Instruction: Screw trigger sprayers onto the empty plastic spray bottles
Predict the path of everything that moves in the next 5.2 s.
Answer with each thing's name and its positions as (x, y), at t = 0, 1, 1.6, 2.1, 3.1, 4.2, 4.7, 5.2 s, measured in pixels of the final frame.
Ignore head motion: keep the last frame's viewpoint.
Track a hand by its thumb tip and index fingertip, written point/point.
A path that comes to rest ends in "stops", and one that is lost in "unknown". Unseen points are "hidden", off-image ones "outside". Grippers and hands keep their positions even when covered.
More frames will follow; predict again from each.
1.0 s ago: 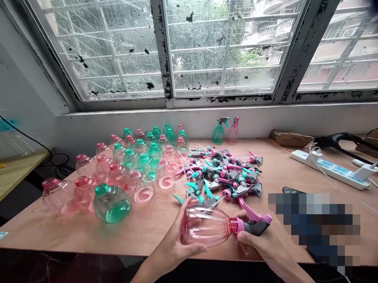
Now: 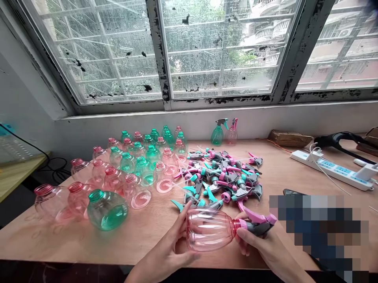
left hand: (199, 257)/(187, 202) (198, 266)/(189, 204) (199, 262)/(188, 203) (199, 263)/(186, 202) (198, 260)/(185, 202) (197, 252)/(186, 201) (197, 256)/(186, 203) (198, 258)/(186, 203)

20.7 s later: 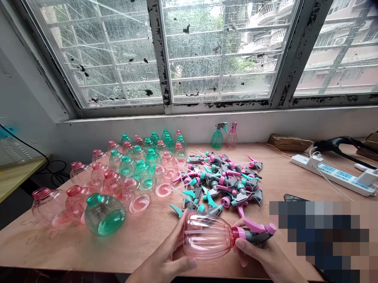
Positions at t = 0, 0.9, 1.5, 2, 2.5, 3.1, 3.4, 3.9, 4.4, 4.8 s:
left hand: (195, 262)/(188, 209) (194, 259)/(191, 211) (193, 253)/(189, 209) (191, 251)/(186, 206) (195, 262)/(188, 208) (198, 263)/(188, 206) (195, 266)/(189, 209) stops
right hand: (237, 238)/(232, 234) (237, 242)/(234, 242) (236, 242)/(233, 228) (235, 241)/(231, 232) (236, 237)/(230, 230) (235, 238)/(235, 250) (236, 238)/(239, 257) (237, 238)/(230, 235) (236, 237)/(232, 244) (237, 237)/(235, 243)

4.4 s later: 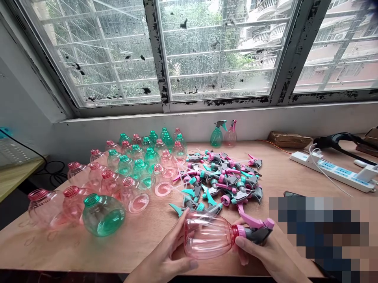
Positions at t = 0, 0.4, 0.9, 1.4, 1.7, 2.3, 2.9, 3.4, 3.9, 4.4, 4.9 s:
left hand: (195, 265)/(188, 209) (195, 265)/(187, 209) (195, 265)/(186, 208) (196, 263)/(185, 206) (196, 261)/(186, 206) (196, 260)/(187, 207) (196, 258)/(184, 205) (193, 256)/(187, 207) (194, 262)/(184, 205) stops
right hand: (236, 236)/(232, 242) (237, 236)/(235, 241) (237, 235)/(235, 249) (237, 234)/(235, 250) (238, 236)/(232, 229) (236, 238)/(233, 225) (236, 235)/(230, 226) (237, 239)/(231, 225) (237, 234)/(229, 230) (238, 234)/(233, 232) (239, 237)/(235, 232)

